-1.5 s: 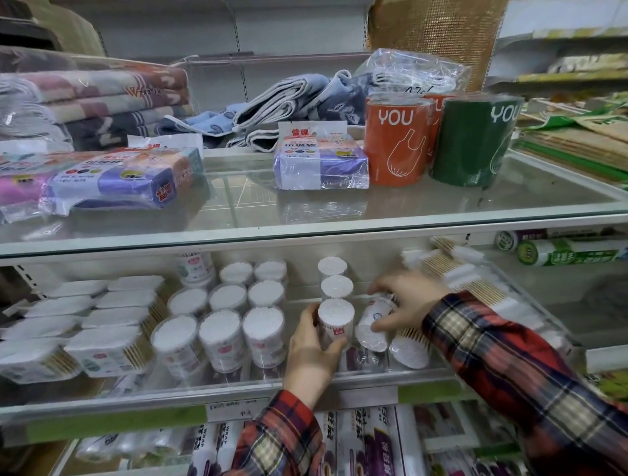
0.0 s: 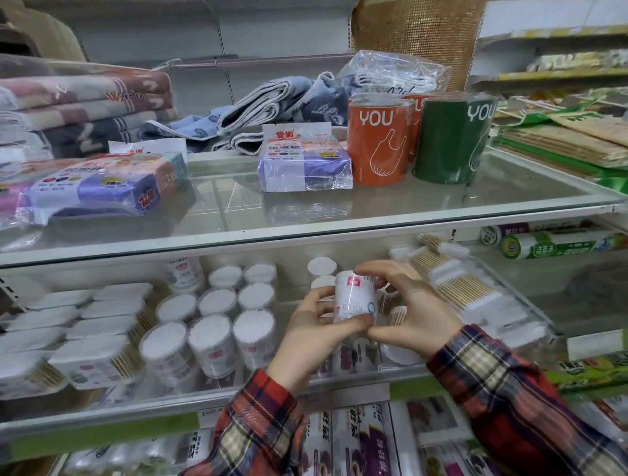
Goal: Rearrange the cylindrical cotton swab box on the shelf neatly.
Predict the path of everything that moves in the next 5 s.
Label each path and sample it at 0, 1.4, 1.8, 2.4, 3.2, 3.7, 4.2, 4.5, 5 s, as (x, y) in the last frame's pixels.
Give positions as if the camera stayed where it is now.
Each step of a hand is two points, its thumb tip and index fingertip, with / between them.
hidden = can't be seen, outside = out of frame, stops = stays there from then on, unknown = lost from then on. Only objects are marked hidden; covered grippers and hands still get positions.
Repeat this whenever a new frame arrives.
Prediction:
cylindrical cotton swab box: (355, 298) (374, 279) (376, 254) (367, 263) (357, 271) stops
cylindrical cotton swab box: hidden (393, 294) (393, 294) (393, 294) (393, 294) (393, 294) (388, 289) (385, 279) (387, 273)
left hand: (372, 321)/(345, 285) (391, 307)/(350, 266) (343, 228)/(346, 241) (320, 232)/(330, 244) (311, 296)/(316, 300) (305, 296)/(320, 300) (303, 275)/(293, 265) (321, 274)/(321, 261) (393, 287)/(373, 282)
right hand: (359, 326)/(353, 269) (373, 267)/(366, 257) (359, 247)/(362, 239) (358, 270)/(362, 248) (352, 278)/(358, 262) (353, 272)/(361, 251) (381, 299)/(376, 265) (381, 293)/(373, 254) (374, 304)/(371, 244)

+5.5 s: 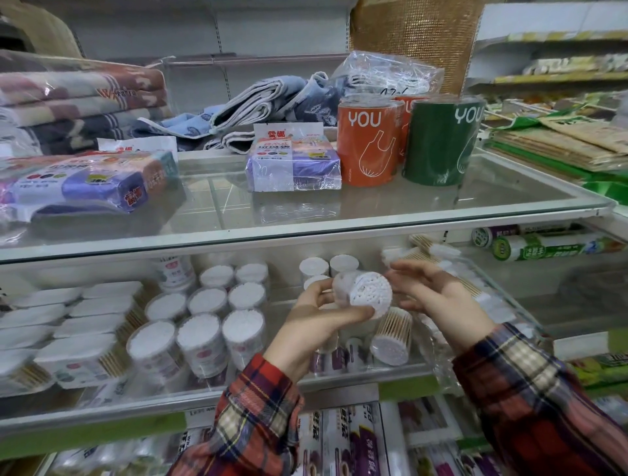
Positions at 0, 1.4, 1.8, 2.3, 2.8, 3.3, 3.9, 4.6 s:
cylindrical cotton swab box: (362, 293) (370, 304) (375, 309) (374, 262) (360, 289) (355, 292) stops
cylindrical cotton swab box: (392, 337) (392, 337) (392, 337) (392, 337) (392, 337) (392, 337) (391, 335) (374, 317)
left hand: (375, 316)/(348, 282) (362, 338)/(358, 267) (360, 343)/(356, 273) (334, 267)/(352, 247) (334, 278)/(356, 267) (327, 294)/(350, 286) (346, 285)/(362, 276) (344, 278)/(350, 275)
right hand: (391, 280)/(389, 264) (390, 289)/(373, 285) (385, 291)/(369, 277) (374, 247)/(372, 240) (360, 296)/(357, 265) (354, 300)/(356, 262) (393, 356)/(379, 297) (386, 342)/(373, 273)

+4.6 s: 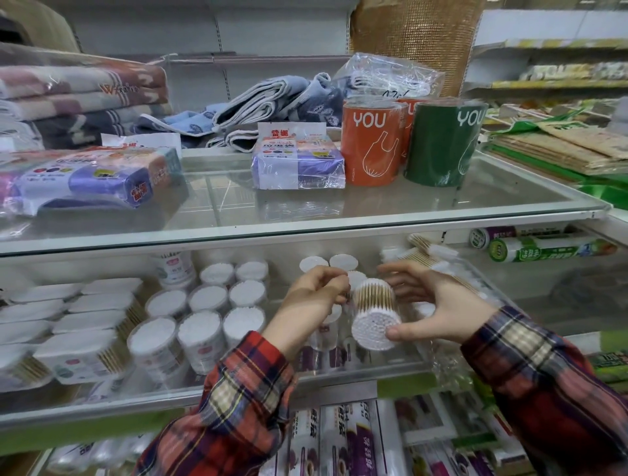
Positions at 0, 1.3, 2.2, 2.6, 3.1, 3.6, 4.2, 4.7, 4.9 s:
cylindrical cotton swab box: (375, 314) (363, 324) (376, 335) (365, 318) (371, 321) (381, 311) (365, 318) (359, 317) (359, 317)
left hand: (345, 276)/(351, 273) (379, 360)/(359, 301) (376, 375)/(361, 313) (383, 356)/(353, 295) (394, 359)/(363, 297) (359, 295)/(367, 296) (336, 275)/(346, 298) (348, 291)/(356, 303) (346, 290)/(355, 303)
right hand: (386, 338)/(374, 272) (377, 307)/(367, 302) (394, 329)/(376, 301) (379, 306)/(375, 295) (375, 307)/(379, 295) (382, 300)/(384, 281) (359, 324)/(369, 280) (359, 330)/(364, 279) (362, 331)/(363, 280)

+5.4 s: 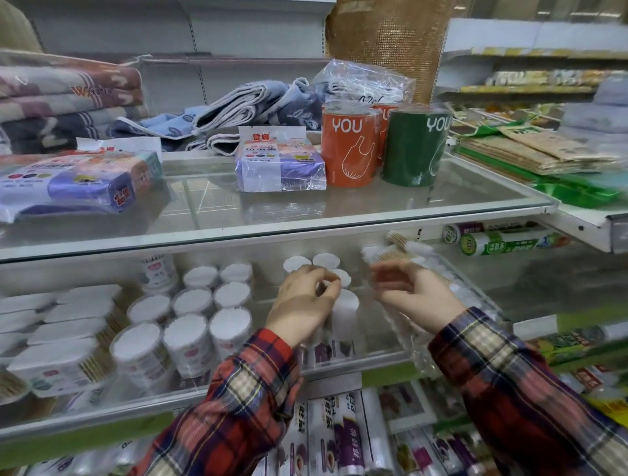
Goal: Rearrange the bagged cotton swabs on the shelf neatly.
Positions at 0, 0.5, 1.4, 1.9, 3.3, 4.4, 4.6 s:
small bag of cotton swabs: (405, 243) (405, 243) (418, 243) (426, 248) (429, 279) (414, 269) (415, 274)
left hand: (336, 280)/(338, 281) (389, 258)/(388, 255) (422, 260)/(411, 252) (416, 242)/(406, 241) (412, 285)/(413, 278) (399, 274)/(402, 264) (397, 275)/(403, 266)
right hand: (375, 296)/(370, 273) (431, 244)/(434, 240) (418, 245)/(424, 242) (418, 265)/(430, 240) (439, 284)/(436, 258) (437, 261)/(438, 244) (428, 288)/(422, 268)

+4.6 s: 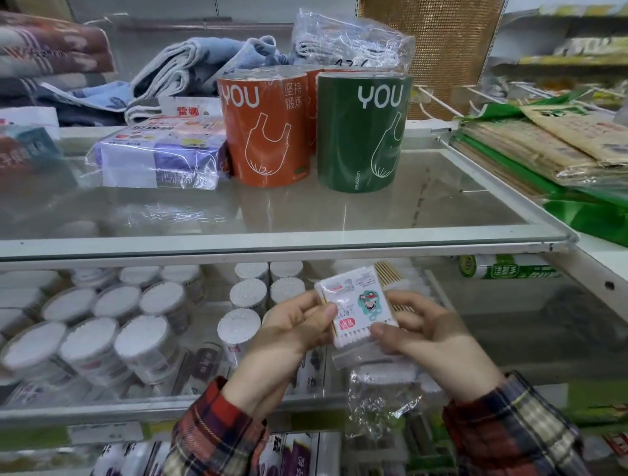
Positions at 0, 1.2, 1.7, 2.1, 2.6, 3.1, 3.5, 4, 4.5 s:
small bag of cotton swabs: (356, 307) (376, 313) (369, 280) (365, 265) (362, 252) stops
small bag of cotton swabs: (385, 273) (385, 273) (385, 273) (385, 273) (385, 273) (385, 273) (376, 276) (383, 267) (380, 295)
left hand: (333, 306)/(349, 293) (347, 292)/(353, 286) unknown
right hand: (371, 329)/(374, 299) (403, 313)/(398, 270) unknown

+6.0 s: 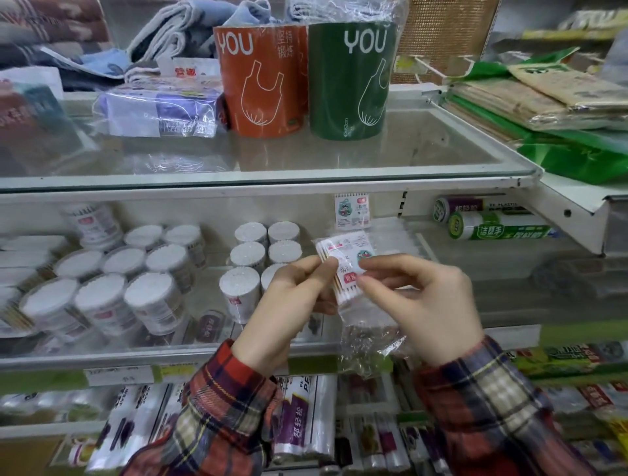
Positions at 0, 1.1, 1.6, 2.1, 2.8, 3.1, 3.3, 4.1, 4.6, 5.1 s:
small bag of cotton swabs: (348, 265) (376, 260) (374, 314) (363, 274) (362, 217) stops
left hand: (335, 260)/(351, 276) (321, 243)/(330, 234) (356, 295)/(359, 275) (343, 272)/(343, 258) (351, 210)/(342, 209) (354, 213)/(344, 209) (351, 218)/(340, 213) (342, 221)/(335, 213) (345, 220)/(333, 214) (393, 279)/(365, 267)
right hand: (357, 278)/(359, 261) (402, 264)/(398, 238) (369, 288)/(352, 270) (393, 275)/(382, 236) (378, 211)/(382, 204) (373, 217)/(378, 209) (373, 223)/(374, 215) (368, 236)/(371, 219) (379, 228)/(383, 215) (397, 289)/(408, 269)

